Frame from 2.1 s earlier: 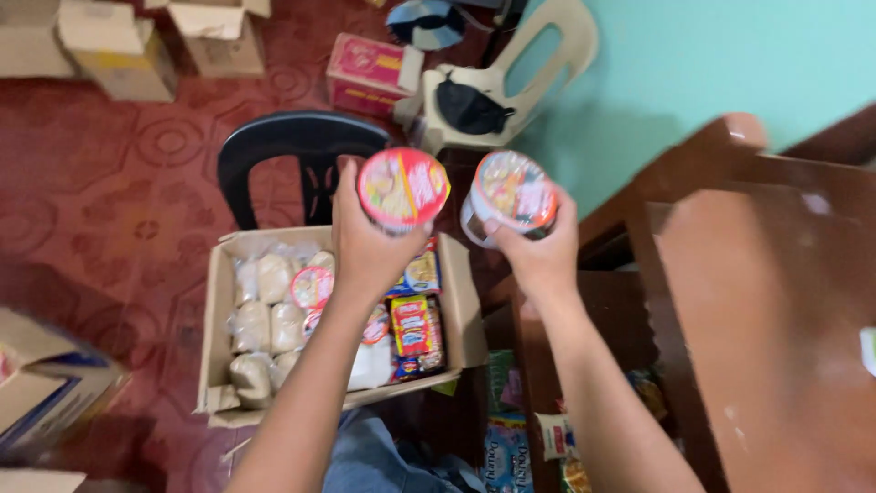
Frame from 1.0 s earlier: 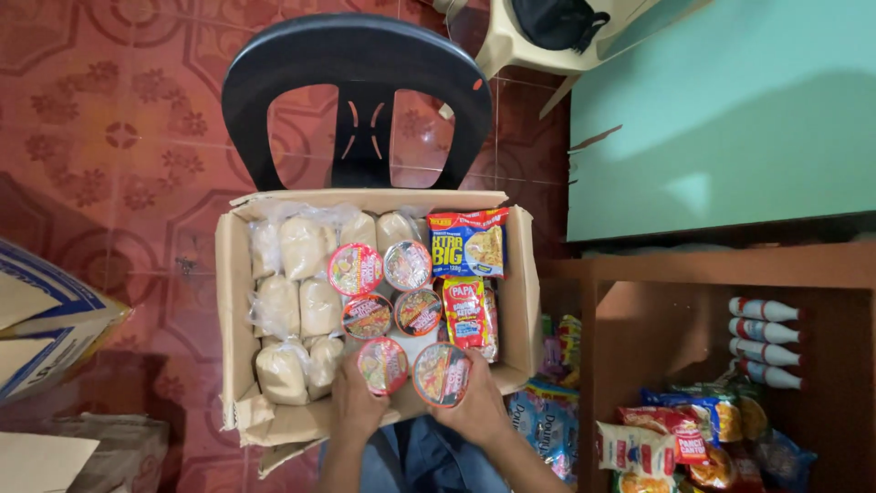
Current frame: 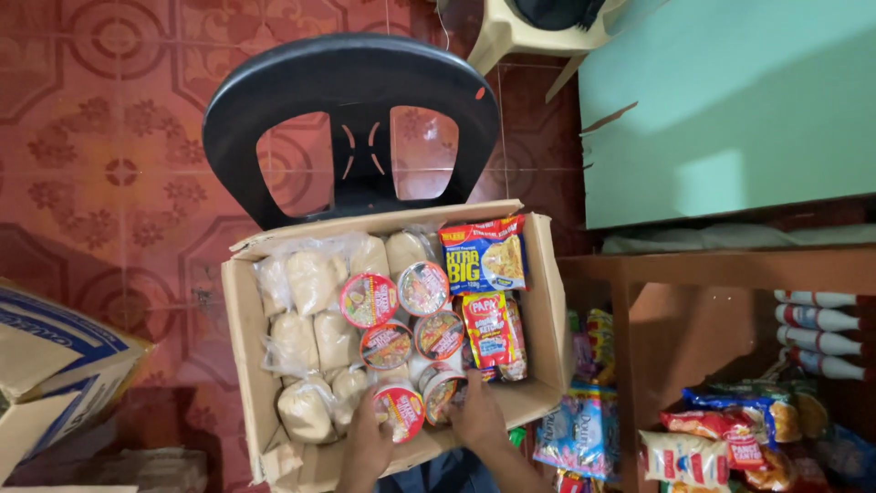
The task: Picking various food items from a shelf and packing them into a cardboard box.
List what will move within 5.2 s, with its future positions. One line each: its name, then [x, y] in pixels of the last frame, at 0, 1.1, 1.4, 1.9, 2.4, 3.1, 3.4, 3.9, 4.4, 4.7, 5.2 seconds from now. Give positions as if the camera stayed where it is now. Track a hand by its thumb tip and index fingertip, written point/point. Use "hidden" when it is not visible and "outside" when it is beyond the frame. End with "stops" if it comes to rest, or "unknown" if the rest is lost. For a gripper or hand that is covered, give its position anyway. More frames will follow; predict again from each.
left hand: [389, 420]/[379, 381] [448, 331]/[422, 297] [669, 329]/[639, 257] outside outside outside outside outside outside outside outside
right hand: [446, 406]/[469, 371] [542, 344]/[545, 300] outside outside outside outside outside outside outside outside outside

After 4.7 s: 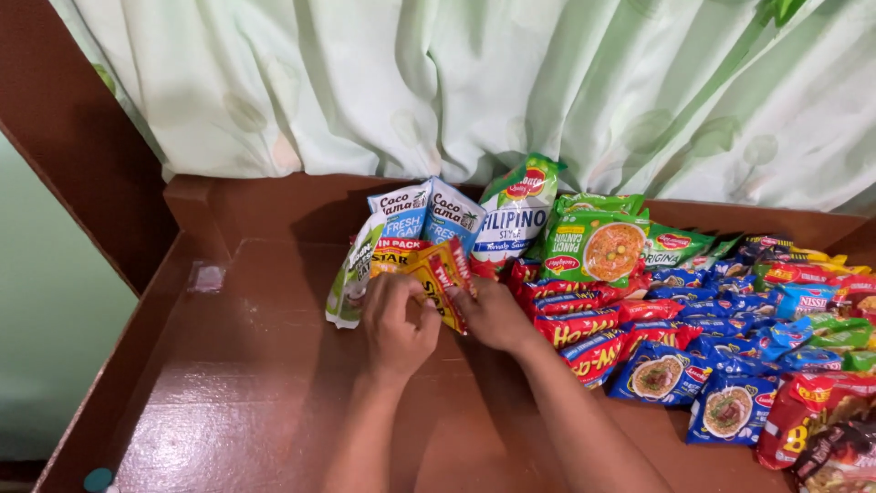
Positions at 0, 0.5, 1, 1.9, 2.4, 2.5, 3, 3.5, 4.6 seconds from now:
yellow Star twin pack sachet: [435, 281] [449, 330] [420, 287] [425, 325] outside outside outside outside outside
yellow Star twin pack sachet: [456, 267] [488, 298] [481, 333] [478, 319] outside outside outside outside outside
left hand: [430, 301]/[418, 294] [439, 315]/[433, 292] [410, 293]/[397, 277] [430, 347]/[415, 322] outside outside outside outside outside
right hand: [452, 292]/[454, 293] [481, 302]/[477, 297] [478, 341]/[480, 320] [473, 323]/[472, 312] outside outside outside outside outside

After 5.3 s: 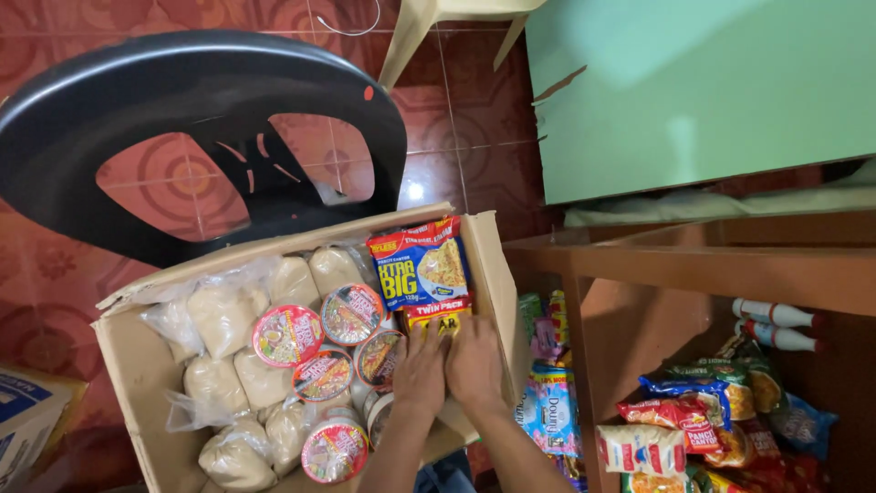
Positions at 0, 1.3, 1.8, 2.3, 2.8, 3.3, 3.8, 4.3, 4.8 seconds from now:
left hand: [439, 351]/[442, 332] [805, 453]/[775, 368] outside outside outside outside outside outside outside
right hand: [455, 333]/[468, 312] outside outside outside outside outside outside outside outside

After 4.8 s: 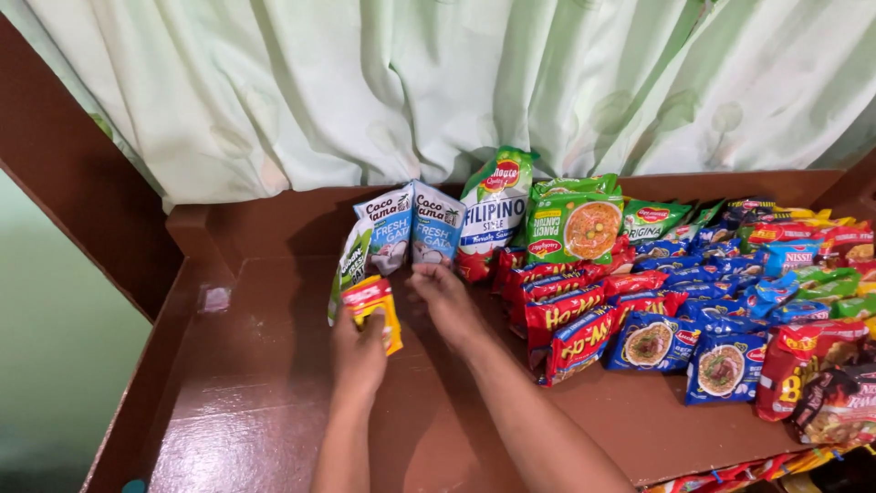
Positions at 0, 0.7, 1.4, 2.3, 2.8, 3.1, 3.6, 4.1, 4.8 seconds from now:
yellow Star twin pack sachet: [372, 312] [290, 362] outside outside outside outside outside outside outside
green and white coconut milk pouch: [350, 267] [353, 280] [325, 369] outside outside outside outside outside outside
left hand: [383, 311]/[378, 296] [292, 363]/[265, 354] outside outside outside outside outside outside outside
right hand: [415, 282]/[411, 275] [343, 302]/[340, 300] [331, 399]/[325, 385] outside outside outside outside outside outside

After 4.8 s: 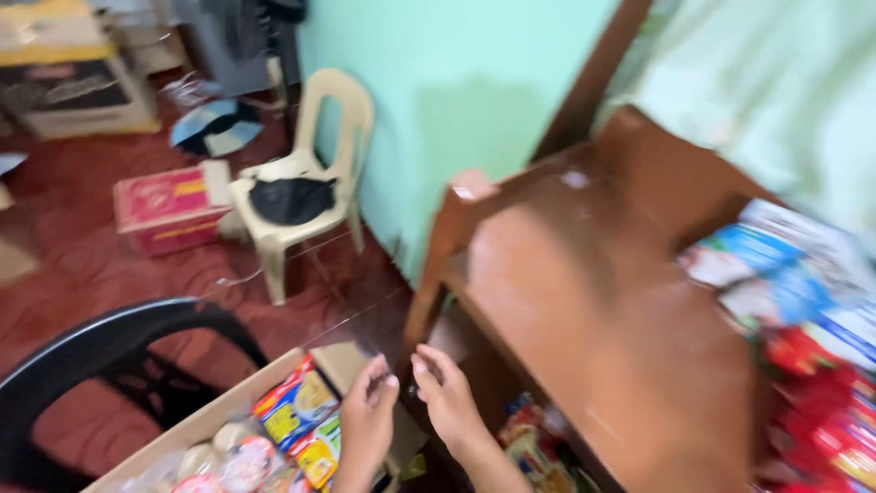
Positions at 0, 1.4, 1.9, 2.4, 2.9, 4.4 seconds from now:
blue Coco Mama pouch: [742, 248] [702, 235] [700, 242] [703, 252] [683, 247] [271, 285]
blue Coco Mama pouch: [786, 293] [755, 268] [756, 277] [755, 273] [738, 283] [343, 281]
left hand: [392, 382]/[383, 362] [702, 252]/[703, 233] [698, 256]/[685, 203] [703, 254]/[695, 232] [683, 249]/[687, 224] [254, 327]/[227, 312]
right hand: [419, 366]/[418, 352] [749, 286]/[766, 286] [741, 294]/[773, 303] [722, 269]/[752, 288] [716, 281]/[745, 289] [355, 295]/[356, 282]

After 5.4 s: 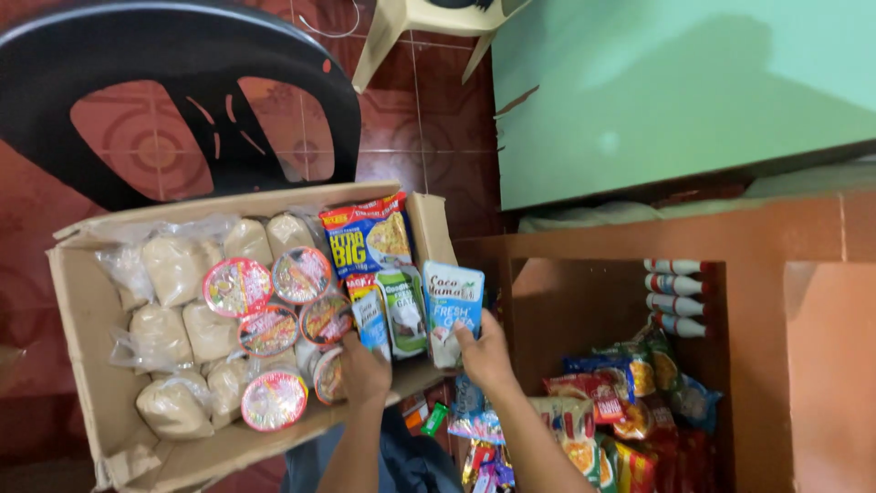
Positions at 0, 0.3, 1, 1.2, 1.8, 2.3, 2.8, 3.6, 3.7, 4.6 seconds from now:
blue Coco Mama pouch: [371, 325] [379, 329] [389, 325] [387, 322] [390, 323] hidden hidden hidden hidden hidden
blue Coco Mama pouch: [453, 314] [436, 323] [428, 314] [431, 313] [437, 305] [548, 460] hidden hidden hidden hidden
left hand: [378, 350]/[357, 339] [379, 350]/[357, 327] [404, 337]/[397, 320] [413, 337]/[404, 322] [421, 318]/[404, 305] [626, 296]/[607, 258] outside outside outside outside
right hand: [457, 324]/[457, 320] [442, 331]/[444, 324] [427, 352]/[432, 326] [422, 374]/[425, 336] [459, 328]/[460, 315] [721, 324]/[691, 274] outside outside outside outside

